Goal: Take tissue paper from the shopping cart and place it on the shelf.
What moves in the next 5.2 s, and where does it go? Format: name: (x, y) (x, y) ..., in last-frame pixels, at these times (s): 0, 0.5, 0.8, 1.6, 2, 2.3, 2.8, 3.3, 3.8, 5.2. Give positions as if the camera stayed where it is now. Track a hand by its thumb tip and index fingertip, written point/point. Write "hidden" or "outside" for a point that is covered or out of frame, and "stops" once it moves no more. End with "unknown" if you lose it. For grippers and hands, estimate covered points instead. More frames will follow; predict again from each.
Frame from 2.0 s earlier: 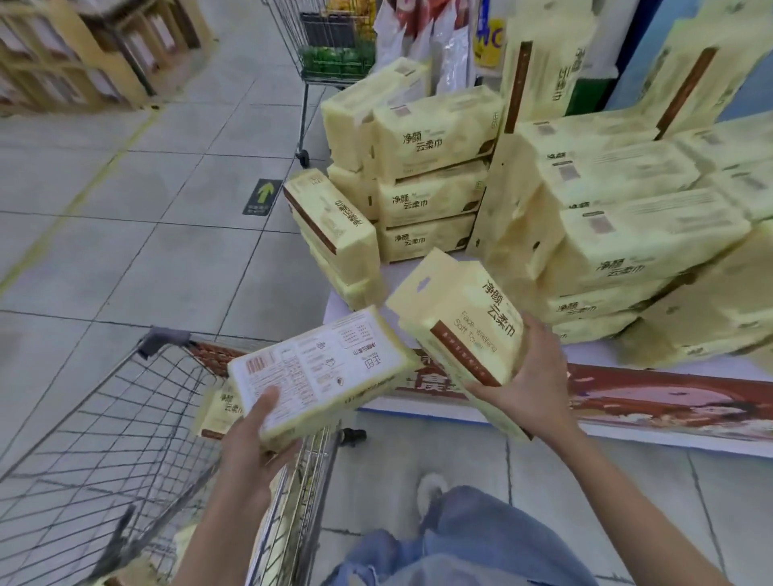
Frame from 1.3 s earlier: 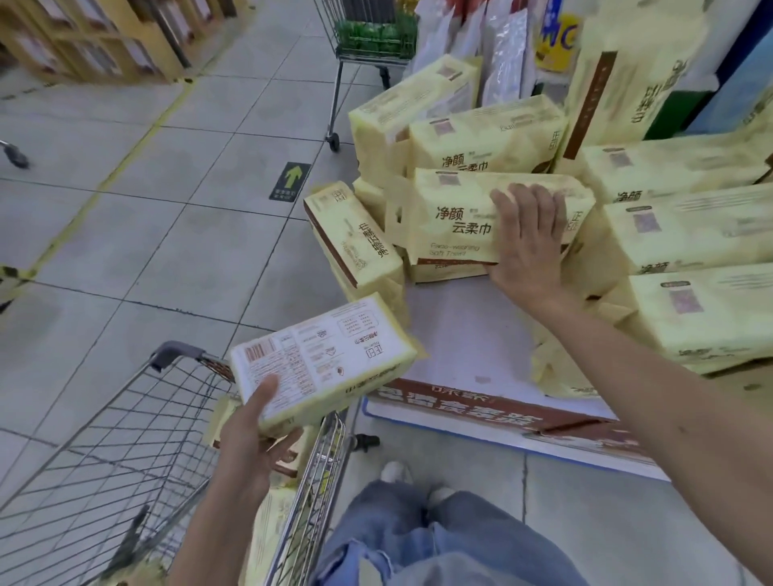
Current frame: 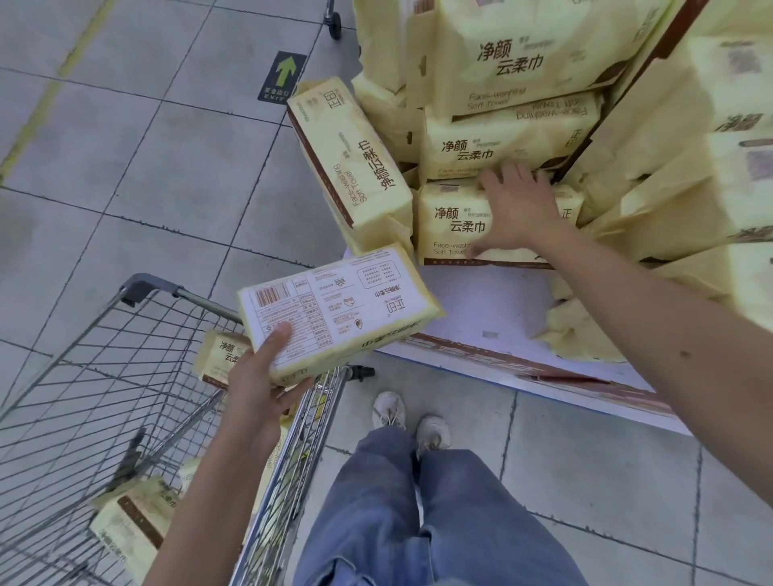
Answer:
yellow tissue pack: (495, 224) (493, 224) (496, 204) (496, 224) (497, 224) (487, 238) stops
yellow tissue pack: (338, 312) (341, 308) (339, 309) (340, 310) (353, 323) (402, 296) (485, 239) (481, 239) (484, 102) (513, 183)
left hand: (287, 325)/(288, 323) (286, 321)/(288, 323) (284, 320)/(286, 322) (288, 322)/(292, 322) (296, 342)/(301, 341) (325, 334)/(351, 341) (366, 223)/(390, 275) (444, 206)/(417, 199) (442, 128)/(389, 50) (459, 213)/(426, 135)
right hand: (465, 257)/(484, 181) (473, 256)/(482, 185) (474, 238)/(480, 158) (487, 256)/(482, 194) (468, 258)/(499, 195) (540, 243)/(455, 233) (494, 232)/(500, 154) (431, 291)/(441, 120) (680, 1)/(549, 103) (546, 192)/(571, 194)

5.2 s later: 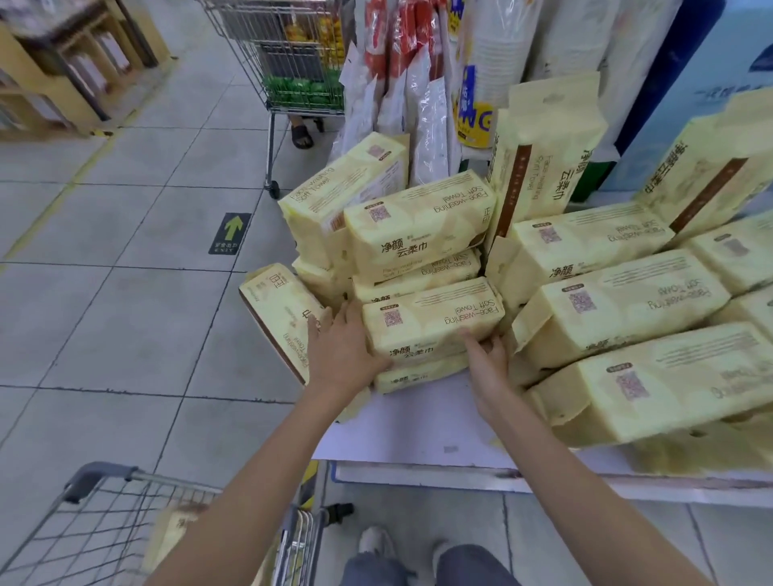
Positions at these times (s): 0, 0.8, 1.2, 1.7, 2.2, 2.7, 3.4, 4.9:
yellow tissue pack: (432, 319) (434, 346) stops
yellow tissue pack: (196, 551) (196, 551) (196, 551) (196, 551) (200, 554) (213, 542) (206, 550) (377, 315)
left hand: (394, 355)/(356, 298) outside outside outside outside outside outside (152, 563)/(182, 507)
right hand: (457, 326)/(478, 320) (451, 571)/(435, 547) outside outside (215, 565)/(226, 523) (213, 574)/(239, 520) outside/(221, 542) (396, 393)/(387, 270)

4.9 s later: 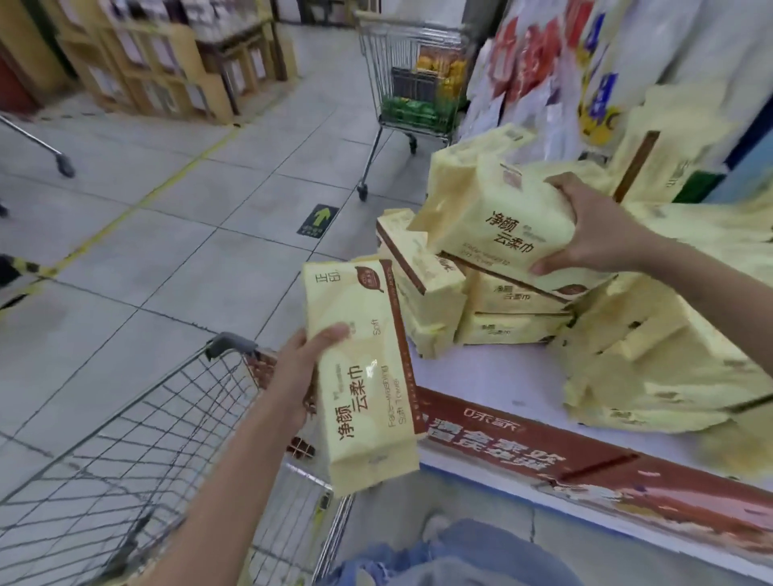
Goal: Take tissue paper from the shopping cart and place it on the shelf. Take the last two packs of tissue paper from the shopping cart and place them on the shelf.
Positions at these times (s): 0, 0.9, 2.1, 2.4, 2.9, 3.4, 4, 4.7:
yellow tissue pack: (513, 230) (541, 236) stops
yellow tissue pack: (362, 369) (510, 299) (529, 343) (544, 332) (548, 327) (555, 335) stops
left hand: (348, 332)/(342, 332) (472, 277)/(437, 281) (449, 374)/(442, 373) (476, 358)/(471, 351) (482, 350)/(465, 346) (374, 410)/(361, 400) outside outside
right hand: (527, 277)/(536, 189) (553, 260)/(544, 188) (529, 358)/(538, 356) (551, 354)/(551, 374) (552, 342)/(543, 360) (417, 380)/(419, 377) (232, 523)/(241, 489) outside/(235, 581)

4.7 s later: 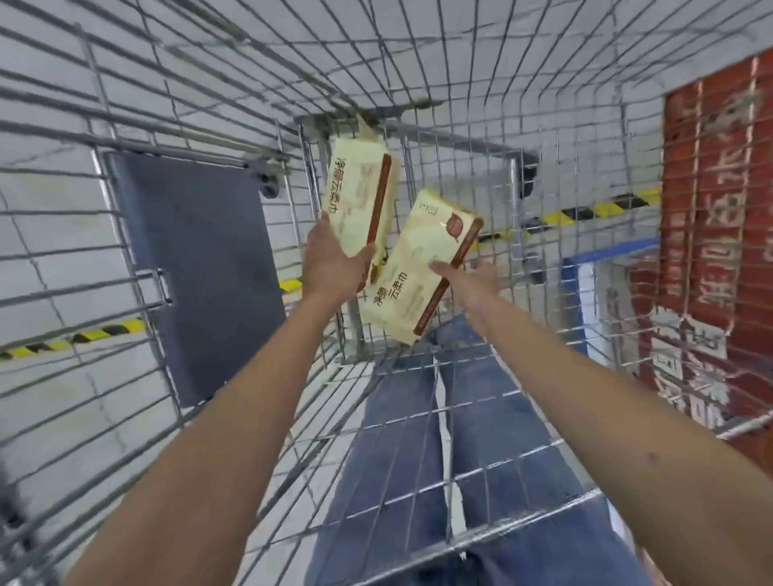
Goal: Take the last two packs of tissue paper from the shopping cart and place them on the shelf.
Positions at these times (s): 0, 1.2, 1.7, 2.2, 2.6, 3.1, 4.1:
yellow tissue pack: (419, 266) (529, 244) outside outside outside outside outside
yellow tissue pack: (360, 199) (337, 209) (607, 188) outside outside outside outside
left hand: (372, 240)/(329, 214) (356, 233)/(310, 217) (645, 296)/(555, 204) outside outside outside outside
right hand: (427, 262)/(457, 265) (518, 233)/(530, 227) outside outside outside outside outside

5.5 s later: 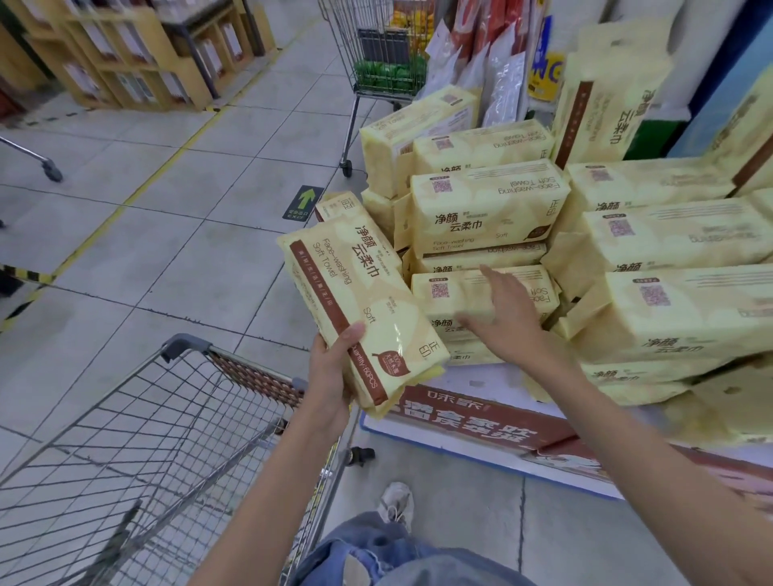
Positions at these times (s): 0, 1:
yellow tissue pack: (362, 308) (476, 243)
left hand: (373, 330)/(355, 318) (426, 295)/(409, 257)
right hand: (452, 309)/(483, 261) (547, 198)/(559, 189)

